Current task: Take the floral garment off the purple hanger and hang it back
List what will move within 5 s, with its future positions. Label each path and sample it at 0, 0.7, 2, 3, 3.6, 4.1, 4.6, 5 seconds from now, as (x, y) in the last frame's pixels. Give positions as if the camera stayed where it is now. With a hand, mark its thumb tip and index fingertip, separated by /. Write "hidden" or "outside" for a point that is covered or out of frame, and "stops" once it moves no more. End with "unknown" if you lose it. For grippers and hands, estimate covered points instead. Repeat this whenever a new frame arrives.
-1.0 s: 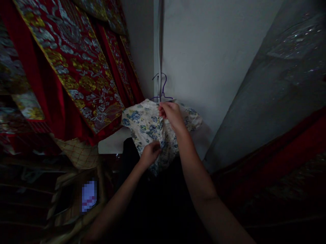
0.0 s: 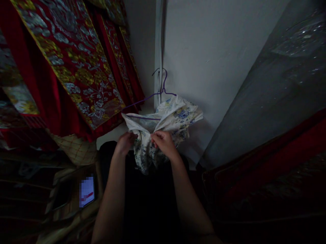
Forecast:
white floral garment: (158, 132) (157, 158) (157, 140) (166, 134) (162, 131) (161, 146) (145, 147) (158, 122)
purple wire hanger: (162, 103) (162, 103) (172, 102) (162, 96) (163, 94) (153, 97) (132, 124) (153, 81)
left hand: (135, 133)/(133, 135) (170, 139)/(173, 136) (137, 114)/(141, 112) (142, 102)/(146, 99) (132, 99)/(135, 99) (164, 97)/(172, 105) (130, 111)/(129, 116) (146, 113)/(149, 108)

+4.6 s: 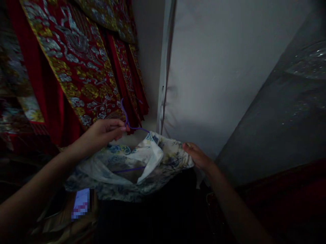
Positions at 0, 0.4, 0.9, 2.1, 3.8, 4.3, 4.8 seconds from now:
white floral garment: (140, 169) (158, 139) (162, 148) (155, 146) (158, 141) (157, 148) (167, 152)
purple wire hanger: (130, 141) (154, 99) (156, 111) stops
left hand: (129, 129)/(128, 133) (146, 129)/(149, 124) (158, 158)/(160, 161) (160, 164)/(161, 165) (159, 114)/(158, 115) (126, 143)/(128, 143) (169, 157)/(172, 162)

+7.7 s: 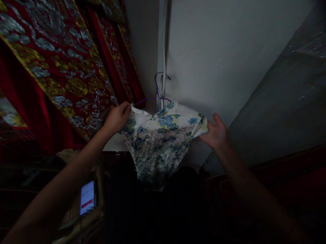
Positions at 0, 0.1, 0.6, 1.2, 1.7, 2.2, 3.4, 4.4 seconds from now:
white floral garment: (160, 139) (163, 138) (148, 174) (151, 150) (159, 144) (150, 137) (161, 137) (161, 141)
purple wire hanger: (159, 100) (158, 98) (132, 126) (174, 119) (164, 109) (167, 102) stops
left hand: (131, 107)/(132, 111) (131, 104)/(132, 109) (141, 103)/(149, 113) (143, 114)/(149, 117) (138, 137)/(140, 136) (144, 150)/(145, 147) (156, 164)/(158, 163) (163, 174)/(166, 171)
right hand: (210, 109)/(189, 115) (218, 105)/(191, 110) (164, 147)/(161, 127) (188, 133)/(194, 113) (182, 130)/(187, 104) (156, 150)/(155, 154) (157, 158)/(156, 166) (166, 168)/(164, 175)

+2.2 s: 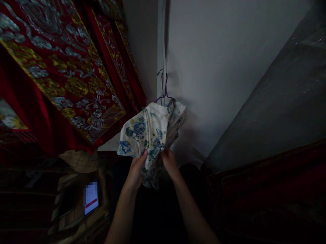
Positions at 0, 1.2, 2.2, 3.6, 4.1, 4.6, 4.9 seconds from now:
white floral garment: (152, 136) (162, 135) (163, 139) (159, 137) (164, 142) (167, 149) (165, 150)
left hand: (146, 149)/(147, 146) (158, 163)/(160, 162) (165, 172)/(169, 169) (170, 173)/(172, 178) (166, 175)/(168, 175) (169, 126)/(173, 116) (168, 114)/(169, 113)
right hand: (157, 149)/(157, 152) (159, 157)/(158, 164) (169, 166)/(167, 173) (183, 104)/(180, 112) (177, 120)/(172, 127) (178, 124)/(174, 129) (173, 126)/(173, 134)

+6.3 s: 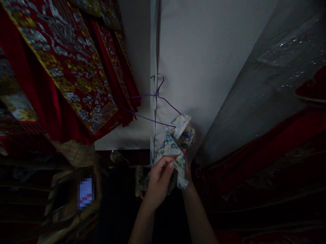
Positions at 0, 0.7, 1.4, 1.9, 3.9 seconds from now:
white floral garment: (173, 150) (165, 158) (151, 145) (147, 144) (167, 128)
purple wire hanger: (154, 108) (154, 108) (166, 105) (163, 108) (175, 91)
left hand: (173, 163)/(176, 168) (158, 165)/(159, 168) (129, 126)/(128, 130) (133, 106)/(141, 100) (136, 97)/(138, 97)
right hand: (182, 150)/(165, 154) (170, 125)/(167, 120) (179, 121)/(181, 123) (173, 130)/(169, 128) (210, 116)/(204, 116)

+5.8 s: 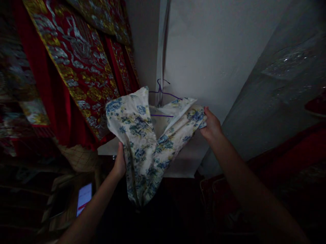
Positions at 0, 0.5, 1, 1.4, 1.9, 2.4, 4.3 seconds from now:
white floral garment: (150, 141) (157, 151) (157, 152) (155, 154) (164, 149) (158, 145) (161, 159)
purple wire hanger: (161, 102) (160, 117) stops
left hand: (122, 140)/(133, 140) (154, 174)/(151, 167) (152, 178)/(151, 171) (145, 173)/(142, 168) (162, 173)/(165, 173) (164, 168)/(169, 171) (147, 167)/(150, 171)
right hand: (204, 103)/(199, 108) (169, 163)/(165, 166) (163, 163)/(169, 162) (163, 165)/(165, 171) (160, 171)/(160, 176) (167, 119)/(168, 125) (175, 161)/(179, 157)

